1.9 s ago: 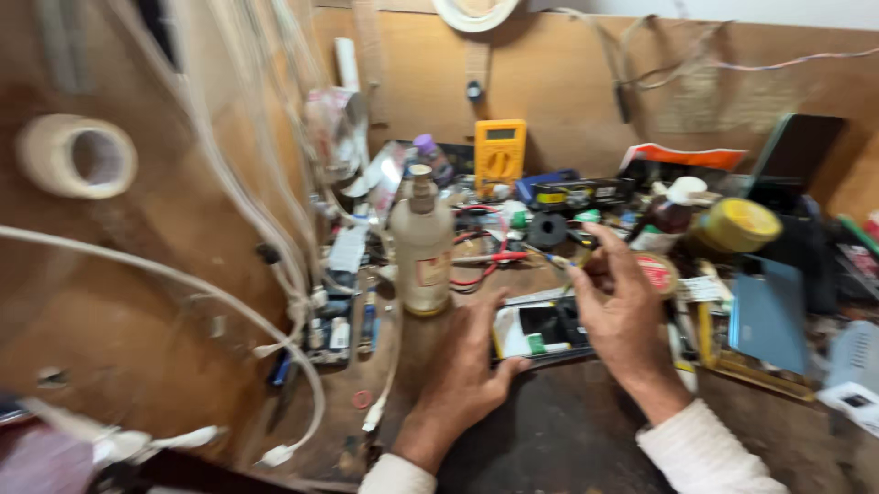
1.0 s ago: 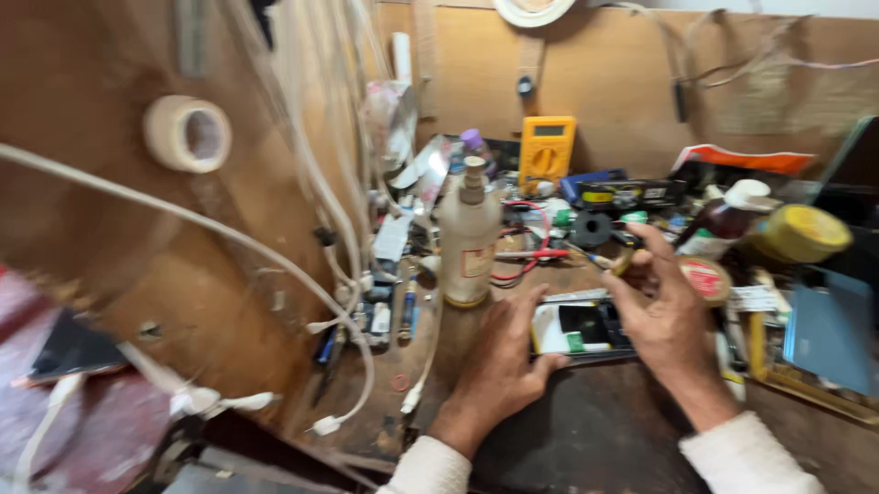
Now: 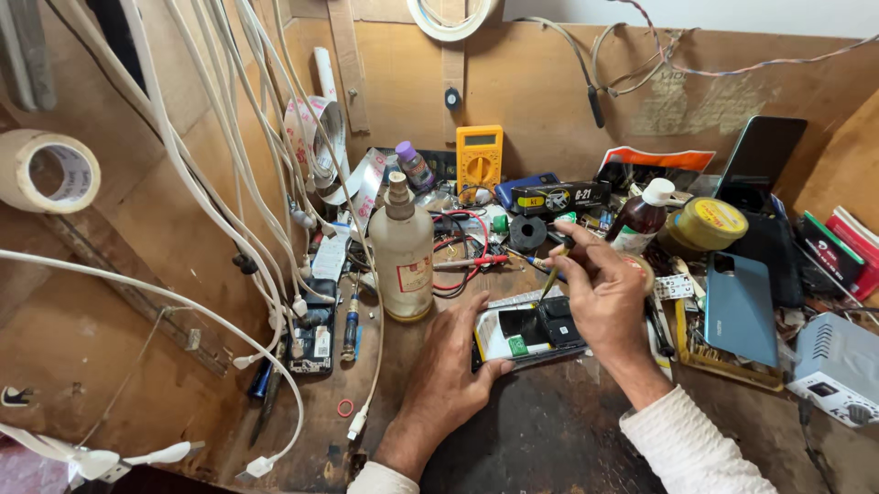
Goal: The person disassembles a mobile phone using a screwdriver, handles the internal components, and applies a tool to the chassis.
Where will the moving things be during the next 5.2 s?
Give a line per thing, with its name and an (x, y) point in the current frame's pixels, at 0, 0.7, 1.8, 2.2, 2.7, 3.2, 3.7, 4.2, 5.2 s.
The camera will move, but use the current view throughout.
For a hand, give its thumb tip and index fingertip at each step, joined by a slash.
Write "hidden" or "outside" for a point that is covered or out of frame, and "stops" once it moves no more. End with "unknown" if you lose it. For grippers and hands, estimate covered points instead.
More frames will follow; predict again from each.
yellow precision screwdriver with black cap: (556, 268) (557, 269) (554, 262) (586, 265) (614, 271) (612, 276) (607, 277) (582, 286) (577, 288)
right hand: (553, 263)/(559, 223) (555, 257)/(558, 222) (544, 268)/(559, 217) (581, 267)/(605, 221) (612, 269)/(639, 226) (605, 277)/(630, 238) (600, 281)/(622, 239) (576, 294)/(594, 251) (561, 299)/(577, 246)

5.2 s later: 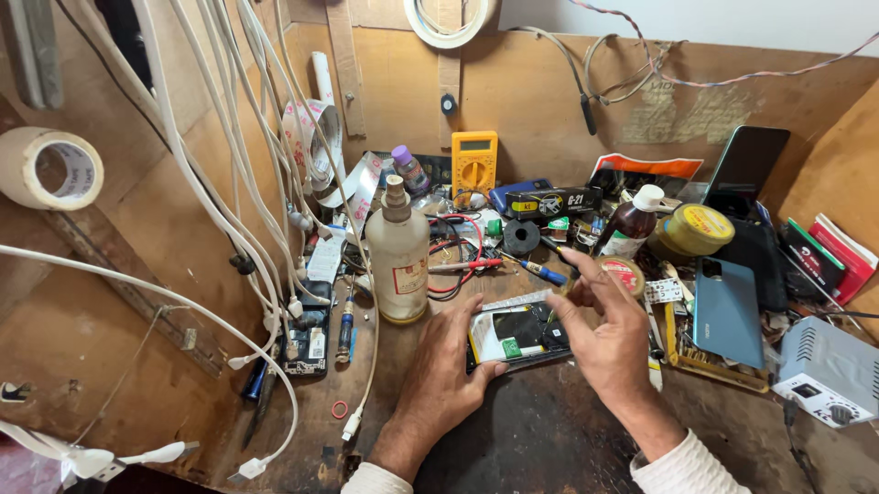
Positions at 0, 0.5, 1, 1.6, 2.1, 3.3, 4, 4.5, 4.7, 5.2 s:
yellow precision screwdriver with black cap: (570, 291) (567, 292) (619, 280) (612, 288) (603, 292) (598, 296) (586, 316) (593, 314) (577, 320) (605, 313)
right hand: (554, 302)/(570, 250) (562, 297)/(575, 247) (613, 282)/(636, 237) (609, 293)/(626, 252) (592, 295)/(615, 256) (591, 305)/(597, 289) (580, 326)/(582, 322) (579, 326)/(587, 328) (586, 329)/(592, 325) (601, 318)/(611, 323)

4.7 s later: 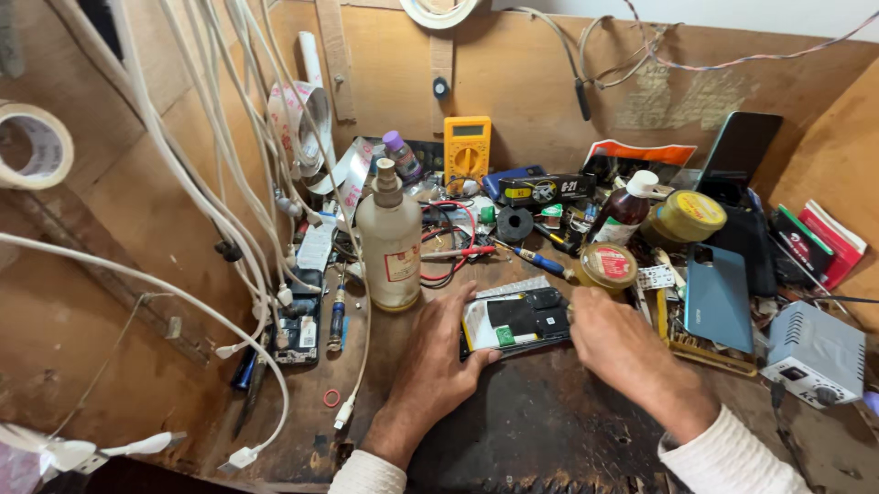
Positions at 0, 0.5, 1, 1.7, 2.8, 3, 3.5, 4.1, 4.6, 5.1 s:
yellow precision screwdriver with black cap: (571, 310) (599, 303) (609, 306) (570, 307) (535, 304) (535, 305) (557, 294) (543, 305) (530, 308) (533, 313)
right hand: (580, 318)/(586, 315) (595, 307)/(605, 313) (597, 317)/(602, 315) (555, 316)/(562, 313) (538, 319)/(545, 311) (537, 317)/(548, 313) (547, 307)/(558, 307) (538, 319)/(550, 315) stops

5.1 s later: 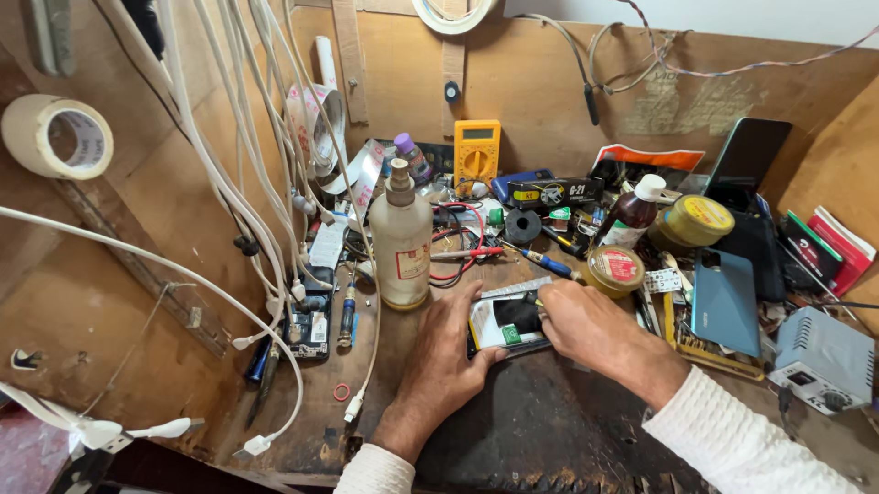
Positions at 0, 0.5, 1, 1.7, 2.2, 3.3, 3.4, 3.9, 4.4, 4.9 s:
yellow precision screwdriver with black cap: (541, 310) hidden hidden (571, 299) (569, 285) (559, 258) (558, 259) (557, 261) (549, 257) (562, 248)
right hand: (547, 316)/(556, 312) (554, 320)/(557, 323) (556, 319)/(555, 318) (556, 307)/(565, 305) (559, 294)/(557, 289) (549, 256)/(570, 216) (550, 257)/(569, 218) (546, 260)/(566, 221) (540, 257)/(558, 206) (552, 254)/(553, 234)

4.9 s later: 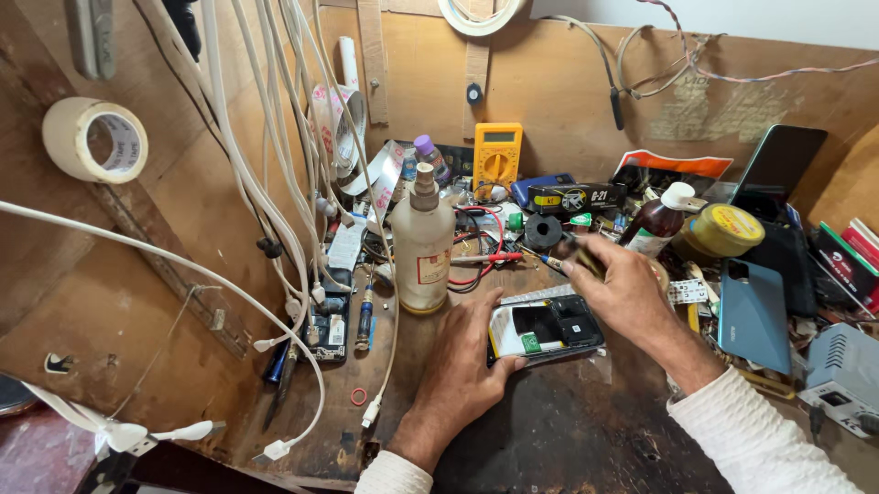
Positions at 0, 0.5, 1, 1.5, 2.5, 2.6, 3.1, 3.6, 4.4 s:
opened smartphone with exposed internals: (545, 329) (546, 329) (552, 330) (526, 333) (632, 323) (636, 325) (630, 326) (622, 310) (538, 321)
yellow precision screwdriver with black cap: (582, 257) (653, 290) (656, 345) (616, 352) (686, 373) stops
left hand: (517, 361)/(498, 291) (520, 363)/(504, 296) (526, 374)/(508, 298) (509, 331)/(493, 312) (580, 346)/(616, 316) (582, 347)/(620, 315) (578, 352)/(613, 317) (572, 336)/(599, 304) (526, 349)/(502, 294)
right hand: (571, 262)/(573, 242) (619, 287)/(624, 297) (623, 344)/(626, 355) (595, 347)/(589, 337) (660, 350)/(657, 349) (660, 349)/(659, 349) (659, 350)/(657, 350) (661, 352)/(657, 353) (664, 361)/(655, 365)

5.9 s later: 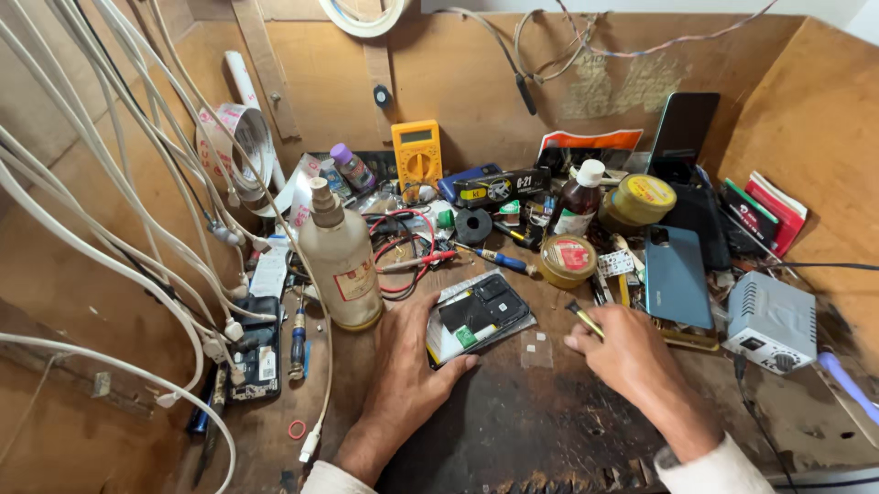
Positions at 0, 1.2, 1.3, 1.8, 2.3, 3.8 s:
yellow precision screwdriver with black cap: (588, 321) (574, 293) (571, 294) (592, 304) (544, 260) (498, 277)
right hand: (573, 339)/(584, 342) (572, 304)/(564, 293) (573, 304)/(564, 292) (585, 314)/(578, 304) (536, 255)/(532, 248) (494, 284)/(504, 235)

